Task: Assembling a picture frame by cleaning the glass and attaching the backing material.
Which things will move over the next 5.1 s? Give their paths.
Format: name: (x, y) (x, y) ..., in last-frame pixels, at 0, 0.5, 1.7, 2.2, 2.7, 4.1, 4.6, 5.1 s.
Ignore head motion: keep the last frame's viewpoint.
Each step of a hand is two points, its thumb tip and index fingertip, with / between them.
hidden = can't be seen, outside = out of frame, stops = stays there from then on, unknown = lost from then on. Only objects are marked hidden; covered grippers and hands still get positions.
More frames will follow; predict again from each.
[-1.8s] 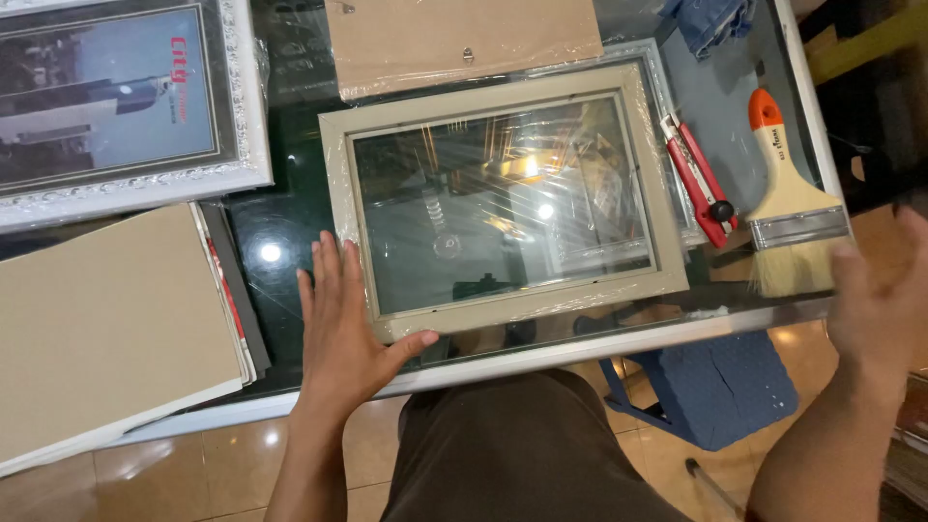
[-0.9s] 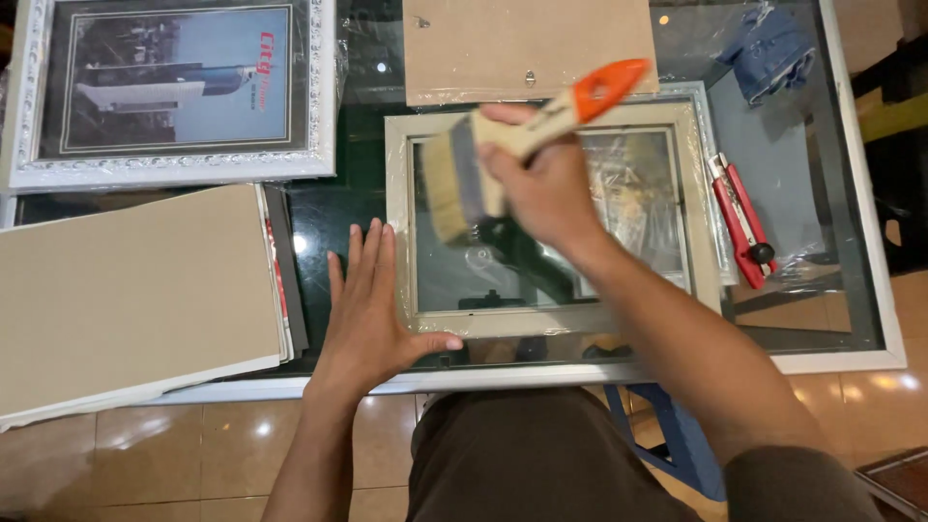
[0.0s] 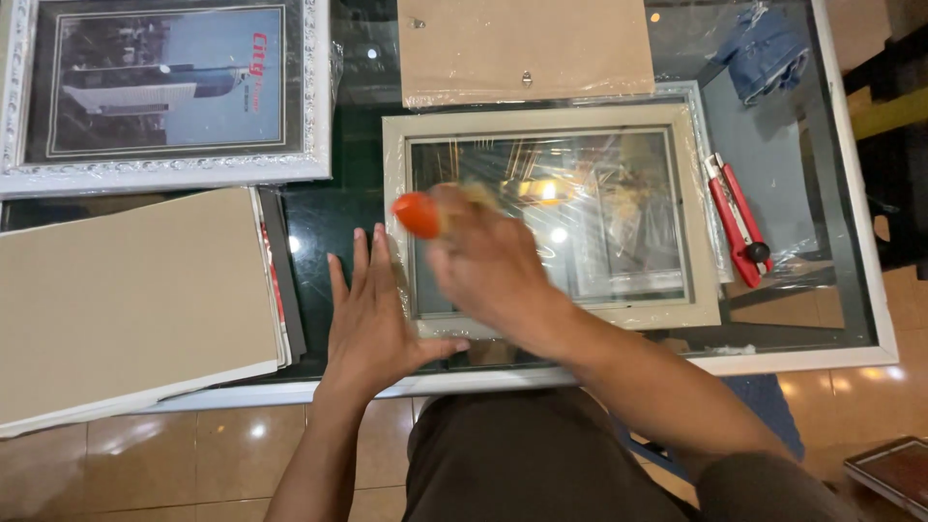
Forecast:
wide paintbrush with orange-tipped handle: (447, 220) (785, 214) (572, 261) (682, 241) (733, 320) (627, 183) (732, 242) (700, 193)
left hand: (469, 353)/(371, 232) (470, 352)/(374, 236) (469, 354)/(385, 238) (467, 354)/(386, 235) (465, 354)/(382, 241) (401, 139)/(380, 107) (401, 141)/(382, 108) (677, 251)/(689, 210)
right hand: (443, 242)/(439, 186) (734, 221)/(740, 187) (555, 293)/(528, 275) (647, 271)/(614, 254) (707, 341)/(677, 310) (574, 196)/(570, 154) (687, 253)/(677, 222) (710, 226)/(767, 186)

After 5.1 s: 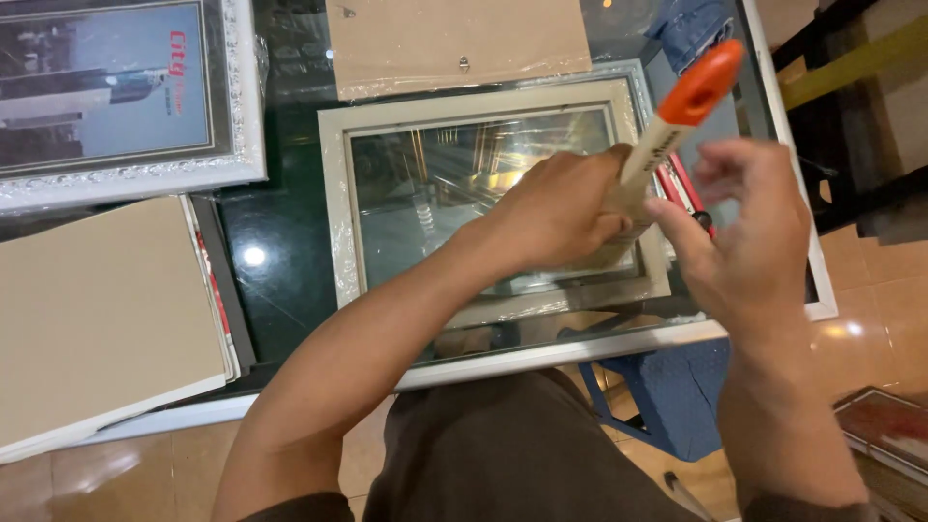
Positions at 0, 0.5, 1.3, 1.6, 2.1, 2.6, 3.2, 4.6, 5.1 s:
wide paintbrush with orange-tipped handle: (644, 167) (609, 68) (521, 62) (505, 217) (488, 74) (440, 87) (440, 244) (563, 136) (327, 150)
left hand: (626, 226)/(636, 185) (604, 92)/(612, 49) (529, 67)/(546, 20) (517, 239)/(502, 221) (502, 95)/(501, 49) (454, 114)/(445, 79) (442, 279)/(428, 274) (577, 148)/(570, 116) (342, 166)/(333, 125)
right hand: (653, 198)/(701, 154) (608, 266)/(612, 268) (600, 272)/(606, 272) (544, 321)/(549, 320) (532, 321)/(532, 319) (525, 329)/(532, 317) (520, 326)/(535, 316) (603, 247)/(626, 200) (607, 246)/(631, 200)

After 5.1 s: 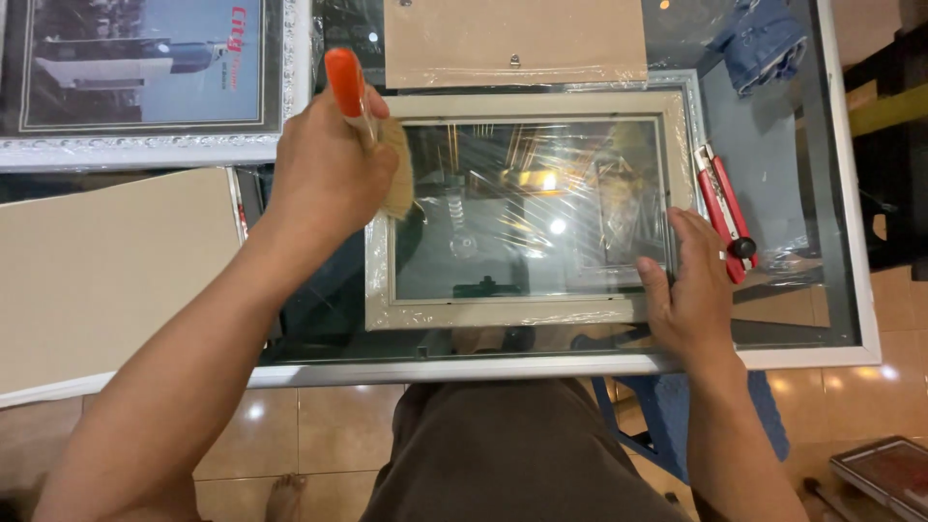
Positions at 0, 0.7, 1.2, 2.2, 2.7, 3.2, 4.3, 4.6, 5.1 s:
wide paintbrush with orange-tipped handle: (368, 133) (590, 218) (369, 208) (503, 286) (479, 125) (707, 124) (414, 213) (452, 125) (482, 254)
left hand: (381, 151)/(376, 109) (616, 231)/(600, 203) (381, 240)/(355, 184) (439, 334)/(358, 241) (449, 341)/(368, 232) (448, 338)/(366, 230) (452, 337)/(358, 232) (449, 338)/(357, 229) (449, 339)/(365, 229)
right hand: (643, 258)/(675, 213) (670, 266)/(712, 195) (624, 265)/(666, 204) (486, 314)/(458, 272) (448, 130)/(444, 89) (674, 124)/(676, 89) (413, 235)/(395, 171) (429, 145)/(417, 85) (478, 276)/(449, 258)

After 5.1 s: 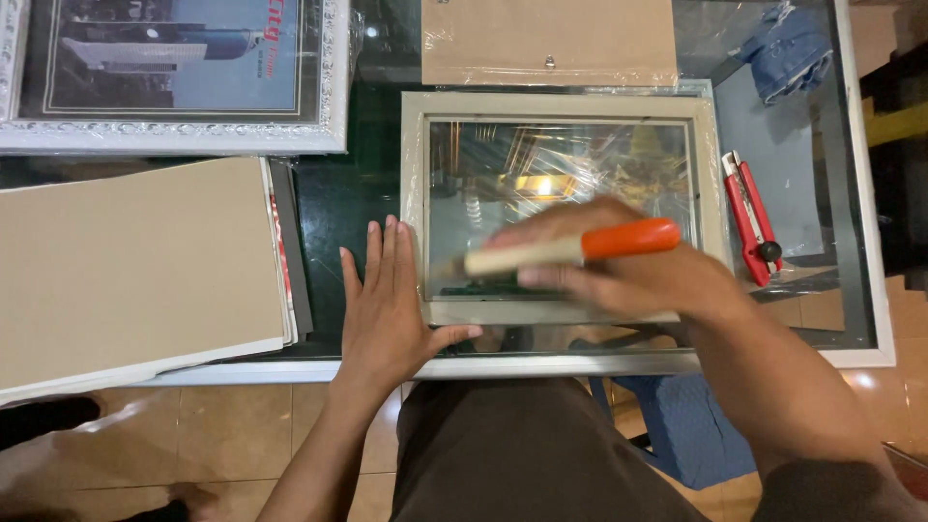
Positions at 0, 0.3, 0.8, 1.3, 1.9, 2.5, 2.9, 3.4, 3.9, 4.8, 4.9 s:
wide paintbrush with orange-tipped handle: (529, 255) (535, 220) (635, 169) (736, 148) (596, 209) (809, 214) (500, 170) (826, 145) (515, 112) (729, 230) (726, 269)
right hand: (525, 277)/(496, 258) (523, 237)/(504, 211) (607, 193)/(594, 166) (689, 168)/(678, 141) (556, 218)/(559, 191) (751, 243)/(757, 212) (470, 193)/(479, 152) (764, 175)/(775, 140) (493, 134)/(499, 97) (680, 266)/(662, 238) (688, 301)/(662, 268)

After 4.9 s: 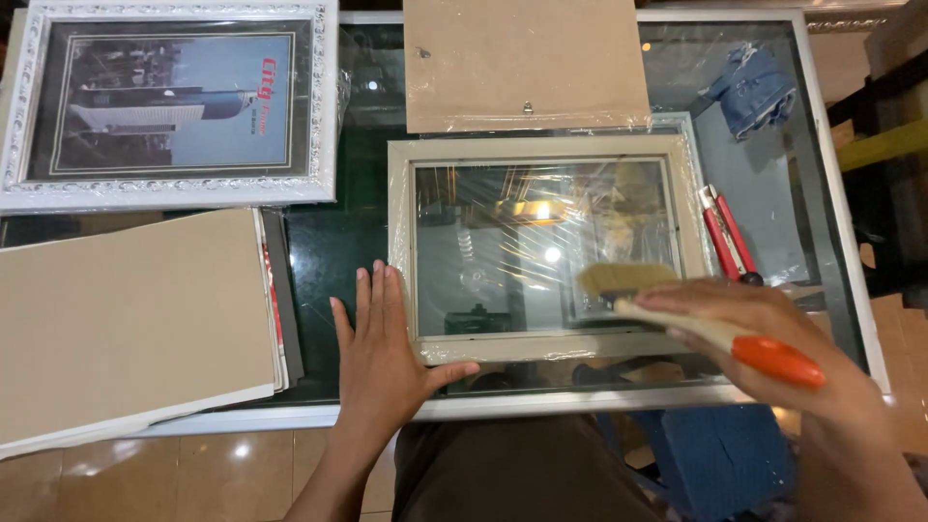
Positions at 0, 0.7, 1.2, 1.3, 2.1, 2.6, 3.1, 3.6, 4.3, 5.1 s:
wide paintbrush with orange-tipped handle: (684, 322) (578, 349) (453, 275) (470, 345) (803, 251) (764, 254) stops
blue denim rag: (754, 91) (754, 91) (754, 91) (754, 91) (754, 91) (754, 91) (674, 157) (421, 193) (496, 223) (652, 228)
left hand: (478, 373)/(385, 273) (476, 371)/(384, 270) (473, 372)/(369, 264) (465, 373)/(370, 265) (478, 373)/(383, 273) (464, 375)/(376, 266) (432, 265)/(392, 203) (411, 247)/(388, 194) (410, 244)/(388, 194) (429, 296)/(373, 226)
right hand: (671, 336)/(645, 304) (590, 371)/(554, 338) (476, 271)/(422, 271) (469, 354)/(429, 330) (797, 224)/(797, 215) (773, 126)/(814, 75) (675, 173)/(684, 128) (443, 222)/(425, 183) (514, 249)/(506, 216) (657, 255)/(654, 220)

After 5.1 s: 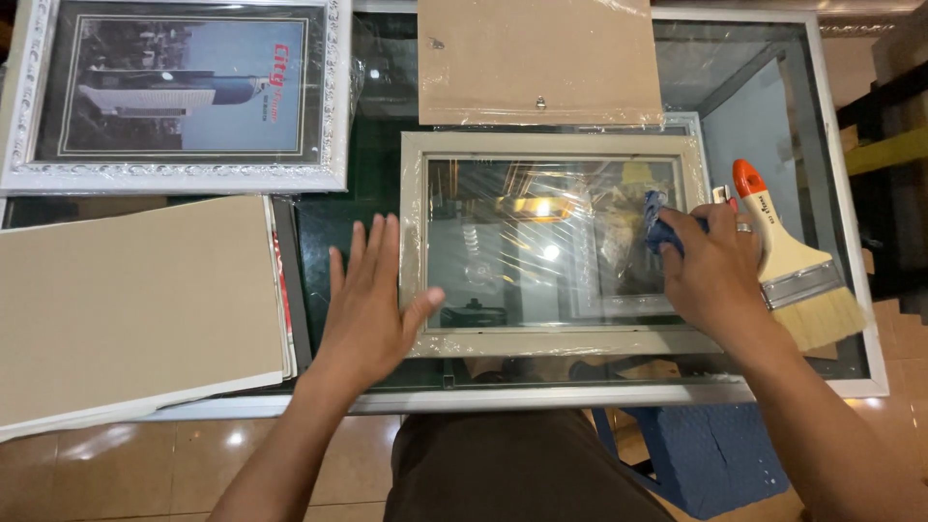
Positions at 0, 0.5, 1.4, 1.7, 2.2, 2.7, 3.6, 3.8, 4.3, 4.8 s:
blue denim rag: (661, 225) (440, 168) (646, 277) (456, 253) (671, 213) (460, 192) (446, 209) (466, 300) (479, 395) (412, 381)
left hand: (438, 287)/(383, 215) (477, 361)/(402, 258) (476, 359)/(399, 262) (480, 362)/(405, 260) (480, 358)/(406, 263) (481, 359)/(408, 262) (476, 358)/(410, 255) (475, 356)/(404, 255) (457, 395)/(453, 310) (420, 379)/(413, 350)
right hand: (665, 252)/(664, 216) (459, 192)/(437, 159) (652, 306)/(640, 268) (469, 284)/(452, 242) (667, 236)/(668, 203) (474, 221)/(466, 184) (469, 226)/(438, 209) (495, 317)/(455, 300) (497, 402)/(490, 377) (513, 390)/(519, 341)

